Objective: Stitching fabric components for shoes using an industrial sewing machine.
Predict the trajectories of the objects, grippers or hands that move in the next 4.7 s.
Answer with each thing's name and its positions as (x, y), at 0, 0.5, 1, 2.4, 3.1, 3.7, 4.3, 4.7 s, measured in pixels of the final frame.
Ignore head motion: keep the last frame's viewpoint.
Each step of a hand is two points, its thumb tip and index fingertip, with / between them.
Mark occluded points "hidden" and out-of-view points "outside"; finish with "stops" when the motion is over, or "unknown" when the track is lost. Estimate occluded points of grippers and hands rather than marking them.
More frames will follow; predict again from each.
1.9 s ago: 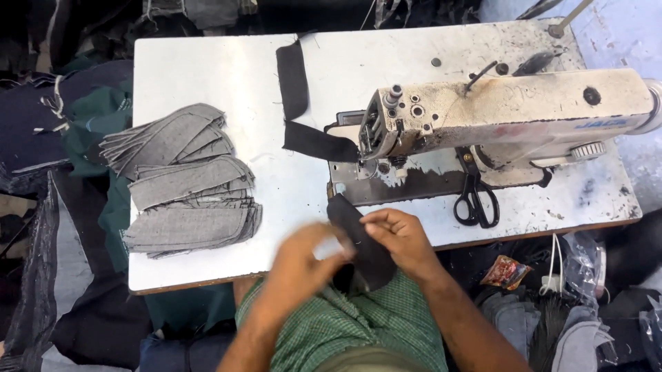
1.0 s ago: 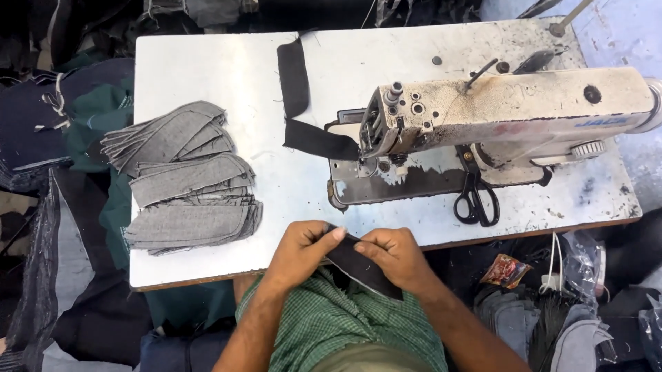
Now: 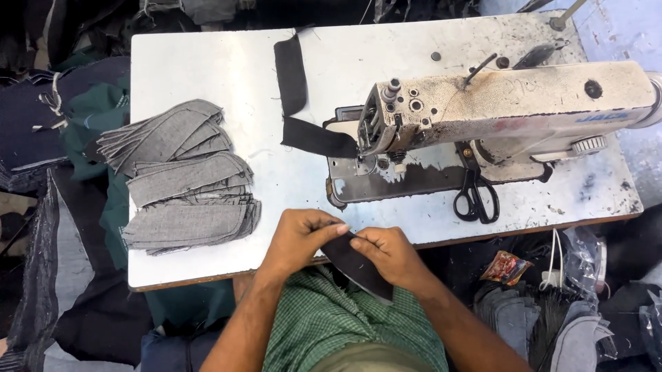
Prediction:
black curved fabric piece: (357, 265) (356, 236) (359, 235) (351, 202) (353, 192) (353, 194) (345, 176) (339, 156)
left hand: (343, 229)/(343, 227) (353, 189)/(348, 187) (361, 202)/(360, 197) (350, 193)/(351, 173) (352, 237)/(354, 228) (352, 239)/(357, 222) (345, 224)/(348, 212) (331, 200)/(343, 195)
right hand: (355, 243)/(355, 248) (359, 228)/(362, 204) (364, 225)/(363, 205) (372, 191)/(364, 173) (374, 218)/(365, 206) (377, 253)/(365, 238) (367, 236)/(356, 220) (361, 214)/(352, 198)

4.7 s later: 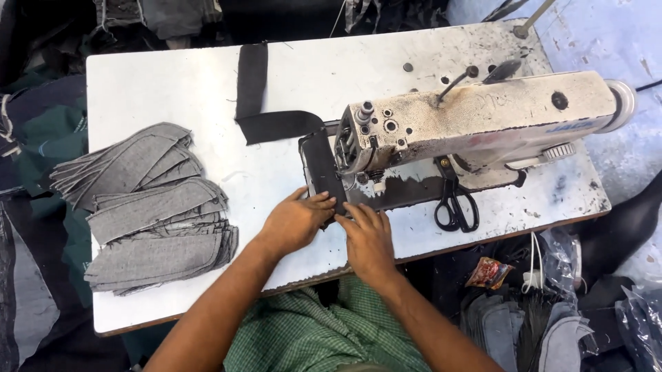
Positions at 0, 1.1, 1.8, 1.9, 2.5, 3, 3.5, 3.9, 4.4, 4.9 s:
black curved fabric piece: (324, 174) (296, 164) stops
curved fabric piece, grey and black: (155, 259) (155, 259) (155, 259) (155, 259) (155, 259) (155, 259) (146, 264) (147, 265) (262, 262) (332, 274)
curved fabric piece, grey and black: (149, 208) (149, 208) (149, 208) (149, 208) (160, 198) (159, 200) (150, 212) stops
left hand: (318, 221)/(330, 214) (331, 211)/(328, 186) (307, 181)/(299, 159) (302, 171)/(288, 150) (170, 210)/(165, 210) (165, 208)/(165, 199) (184, 259)/(179, 260) (185, 259)/(181, 258) (266, 261)/(270, 257) (318, 251)/(322, 243)
right hand: (350, 234)/(340, 217) (347, 204)/(338, 188) (348, 222)/(347, 203) (346, 225)/(348, 205) (344, 223)/(347, 201) (345, 221)/(348, 199) (343, 223)/(345, 201) (345, 221)/(348, 199) (331, 252)/(326, 226) (356, 250)/(340, 245)

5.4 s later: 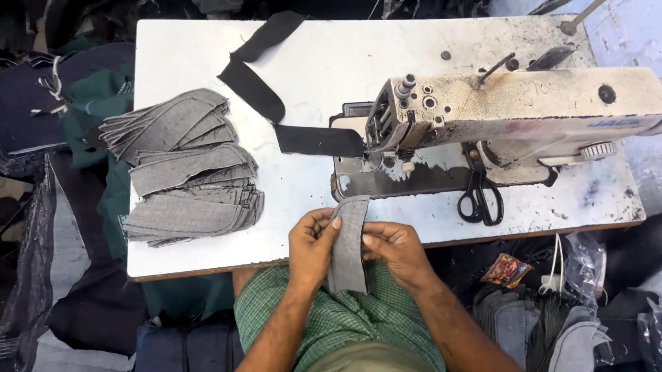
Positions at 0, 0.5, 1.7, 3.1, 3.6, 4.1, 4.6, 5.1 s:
curved fabric piece, grey and black: (349, 245) (359, 248) (358, 265) (357, 231) (354, 226) (359, 242) (359, 252) (360, 248)
left hand: (337, 222)/(336, 214) (357, 236)/(355, 212) (336, 221)/(346, 224) (354, 235)/(349, 229) (334, 187)/(312, 163) (354, 223)/(354, 225) (352, 225)/(354, 219) (351, 211)/(349, 220)
right hand: (368, 238)/(359, 229) (371, 238)/(361, 223) (373, 221)/(360, 230) (369, 233)/(362, 223) (366, 226)/(364, 204) (359, 228)/(361, 235) (355, 236)/(357, 235) (360, 233)/(353, 236)

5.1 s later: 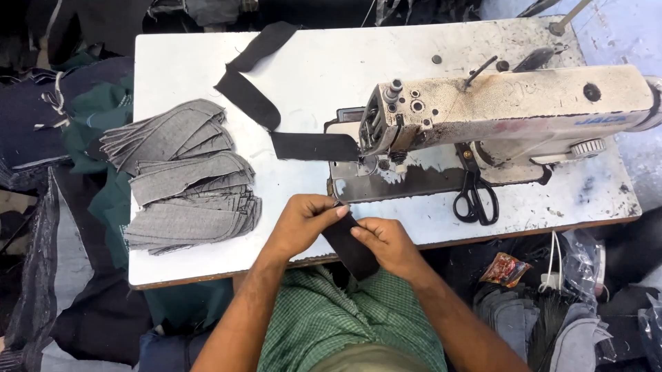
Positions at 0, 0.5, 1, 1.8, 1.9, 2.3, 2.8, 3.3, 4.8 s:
curved fabric piece, grey and black: (350, 245) (353, 220) (357, 217) (352, 202) (353, 201) (354, 194) (351, 191) (351, 187) (347, 178)
left hand: (343, 210)/(342, 219) (353, 184)/(349, 180) (359, 187)/(360, 184) (351, 195)/(355, 171) (353, 192)/(355, 171) (352, 189)/(352, 166) (353, 238)/(353, 231) (353, 232)/(350, 226) (346, 228)/(351, 210)
right hand: (353, 231)/(347, 235) (359, 223)/(359, 207) (364, 220)/(365, 198) (369, 184)/(359, 168) (369, 186)/(358, 168) (371, 187)/(362, 171) (373, 210)/(362, 194) (369, 227)/(362, 217) (367, 243)/(357, 226)

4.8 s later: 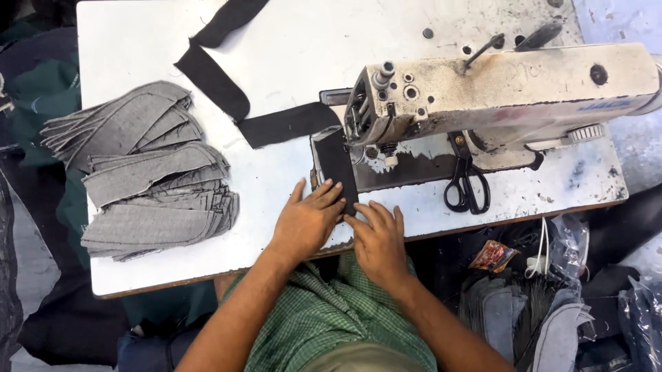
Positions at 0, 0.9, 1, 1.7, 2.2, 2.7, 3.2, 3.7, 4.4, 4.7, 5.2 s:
curved fabric piece, grey and black: (336, 169) (318, 120) (314, 118) (305, 131) stops
curved fabric piece, grey and black: (148, 174) (148, 174) (148, 174) (148, 174) (148, 174) (166, 141) (330, 209) (355, 240) (340, 260) (342, 262) (351, 258)
left hand: (336, 220)/(341, 201) (318, 181)/(331, 160) (320, 180)/(331, 157) (347, 170)/(338, 143) (215, 163)/(209, 151) (163, 160)/(160, 145) (312, 208)/(310, 186) (323, 229)/(328, 214) (315, 205)/(328, 218) (326, 220)/(337, 229) (337, 233)/(339, 228)
right hand: (358, 235)/(348, 217) (344, 189)/(338, 166) (343, 185)/(338, 162) (351, 170)/(347, 148) (349, 180)/(352, 160) (351, 186)/(355, 165) (348, 194)/(343, 181) (353, 190)/(355, 184) (357, 222)/(341, 229) (363, 230)/(356, 210) (351, 233)/(346, 229)

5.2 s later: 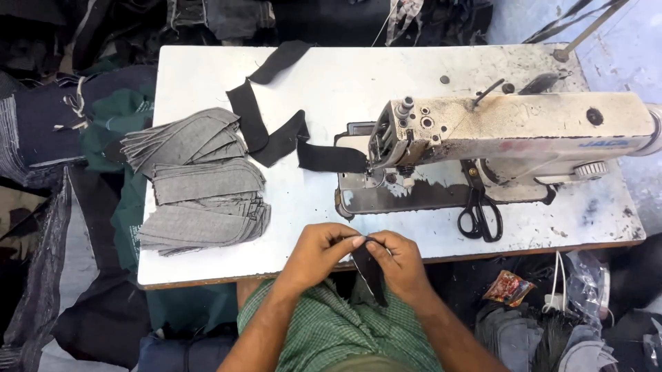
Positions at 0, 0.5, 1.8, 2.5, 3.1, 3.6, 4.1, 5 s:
curved fabric piece, grey and black: (369, 269) (360, 246) (360, 265) (363, 267) (362, 272) (364, 264) (363, 242) (361, 239)
left hand: (358, 241)/(360, 238) (351, 225)/(344, 224) (356, 248)/(353, 238) (351, 245)/(347, 251) (352, 242)/(351, 244) (350, 234)/(353, 231) (360, 197)/(363, 194) (359, 223)/(365, 201)
right hand: (370, 245)/(365, 243) (367, 250)/(365, 248) (362, 257)/(357, 250) (366, 250)/(358, 261) (360, 254)/(357, 255) (362, 251)/(358, 246) (366, 239)/(373, 216) (368, 236)/(373, 218)

